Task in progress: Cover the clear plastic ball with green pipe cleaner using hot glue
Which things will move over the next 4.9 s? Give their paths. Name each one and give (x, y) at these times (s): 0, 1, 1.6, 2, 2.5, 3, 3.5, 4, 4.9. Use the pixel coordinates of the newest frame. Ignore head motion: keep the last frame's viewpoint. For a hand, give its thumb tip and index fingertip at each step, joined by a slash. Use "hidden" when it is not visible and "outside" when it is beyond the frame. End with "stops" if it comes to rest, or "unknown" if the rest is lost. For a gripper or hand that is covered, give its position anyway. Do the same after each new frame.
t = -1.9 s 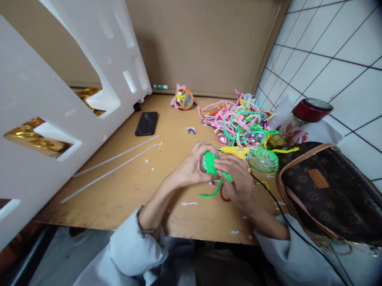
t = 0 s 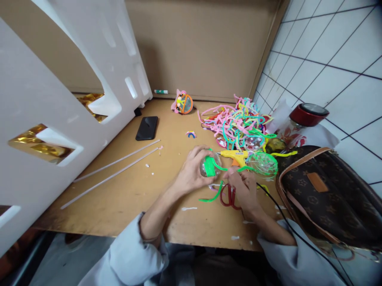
clear plastic ball with green wrapping: (209, 166) (210, 165) (203, 160) stops
green pipe cleaner: (224, 169) (221, 174) (218, 157) (216, 155) (214, 153) (211, 148) (214, 151) stops
yellow hot glue gun: (238, 156) (238, 156) (236, 156) (236, 154) (243, 148) (241, 150) stops
left hand: (215, 177)/(214, 159) (215, 176)/(213, 158) (210, 168)/(201, 150) (209, 167)/(201, 150) (208, 167)/(201, 150) (207, 165)/(201, 149) (208, 168)/(203, 151) stops
right hand: (228, 168)/(226, 183) (222, 180)/(221, 192) (234, 163)/(244, 162) (235, 163)/(243, 162) (237, 158)/(249, 151) (237, 160)/(247, 152) (236, 161)/(243, 156) (237, 161)/(242, 157) (238, 162)/(242, 160)

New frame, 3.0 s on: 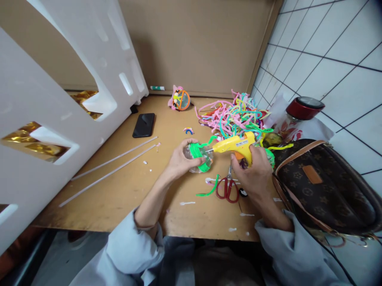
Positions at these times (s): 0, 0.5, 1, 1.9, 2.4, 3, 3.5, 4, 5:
green pipe cleaner: (208, 144) (211, 147) (211, 147) (212, 148) (212, 147) (213, 149) (213, 150) (203, 141) (215, 150)
yellow hot glue gun: (238, 145) (236, 145) (235, 146) (235, 146) (235, 146) (236, 146) (236, 146) (232, 148) (227, 155)
right hand: (234, 155)/(243, 147) (233, 156)/(240, 150) (234, 156)/(239, 152) (235, 157)/(239, 155) (235, 156)/(239, 158) (237, 157)/(239, 157) (236, 157)/(238, 154) (237, 155)/(236, 153) (227, 159)/(224, 151)

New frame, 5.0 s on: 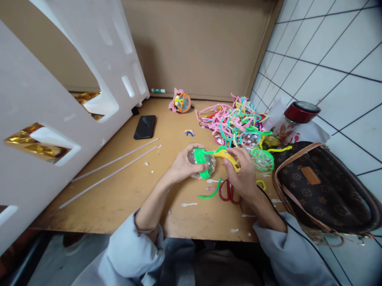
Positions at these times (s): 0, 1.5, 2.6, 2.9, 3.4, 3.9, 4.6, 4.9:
green pipe cleaner: (216, 151) (220, 161) (217, 165) (216, 180) (216, 185) (217, 186) (216, 189) (216, 192)
left hand: (206, 168)/(202, 150) (207, 170)/(205, 152) (206, 164)/(205, 154) (206, 166)/(206, 155) stops
right hand: (228, 160)/(225, 152) (218, 165)/(208, 169) (215, 169)/(210, 177) (217, 182)/(206, 182) (218, 166)/(207, 163) (217, 167)/(206, 164) (215, 169)/(202, 163) (220, 165)/(211, 154)

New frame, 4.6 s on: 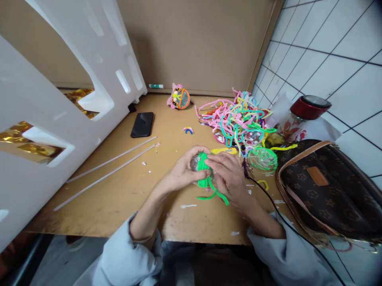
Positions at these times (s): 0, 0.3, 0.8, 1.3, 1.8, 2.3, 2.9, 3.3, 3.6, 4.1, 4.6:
green pipe cleaner: (216, 191) (216, 195) (213, 199) (211, 200) (213, 199) (212, 198) (213, 196) (214, 194) stops
right hand: (215, 170)/(202, 164) (221, 166)/(211, 154) (220, 169)/(205, 166) (219, 161)/(208, 160) (215, 163)/(206, 159) (218, 159)/(209, 156) (213, 165)/(204, 157) (210, 168)/(203, 157) (211, 169)/(203, 158) (210, 169)/(201, 159) (219, 160)/(214, 161)

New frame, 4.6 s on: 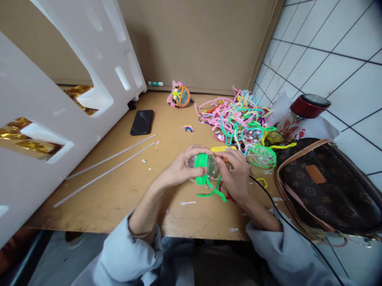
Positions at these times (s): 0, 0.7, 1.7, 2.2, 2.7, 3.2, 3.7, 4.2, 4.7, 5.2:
clear plastic ball with green wrapping: (203, 168) (204, 168) (203, 167) (204, 167) (201, 166) (199, 161) (198, 160) (199, 158) (202, 156) (203, 158)
green pipe cleaner: (215, 190) (216, 191) (217, 190) (217, 188) (216, 181) (208, 170) (207, 169) (207, 166) (208, 159) (210, 158)
left hand: (208, 173)/(212, 156) (209, 173)/(216, 158) (210, 172)/(212, 150) (210, 171)/(213, 156) (206, 165)/(210, 155) (203, 155)/(202, 148) (203, 154)/(201, 147) (203, 149)/(202, 145) (213, 170)/(206, 146) (209, 171)/(207, 146)
right hand: (219, 158)/(214, 158) (219, 157)/(218, 164) (218, 163)/(203, 161) (220, 162)/(211, 158) (215, 176)/(206, 177) (216, 171)/(208, 176) (213, 168)/(205, 172) (214, 166)/(205, 167) (215, 164)/(206, 164) (217, 163)/(209, 160)

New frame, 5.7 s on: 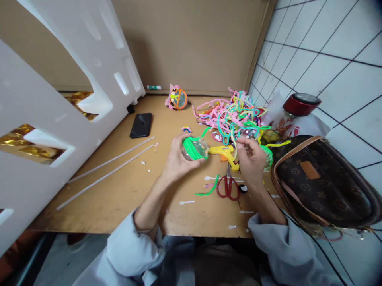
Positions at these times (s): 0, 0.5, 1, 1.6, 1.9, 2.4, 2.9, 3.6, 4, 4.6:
clear plastic ball with green wrapping: (195, 149) (192, 149) (190, 148) (199, 157) stops
green pipe cleaner: (205, 132) (200, 131) (196, 130) (208, 140) (209, 143) stops
yellow hot glue gun: (225, 152) (224, 151) (235, 142) stops
right hand: (239, 145)/(235, 141) (219, 158)/(232, 154) (231, 151)/(239, 147) (232, 151)/(238, 151) (232, 151)/(236, 150) (232, 151)/(236, 148) (233, 152)/(236, 150) stops

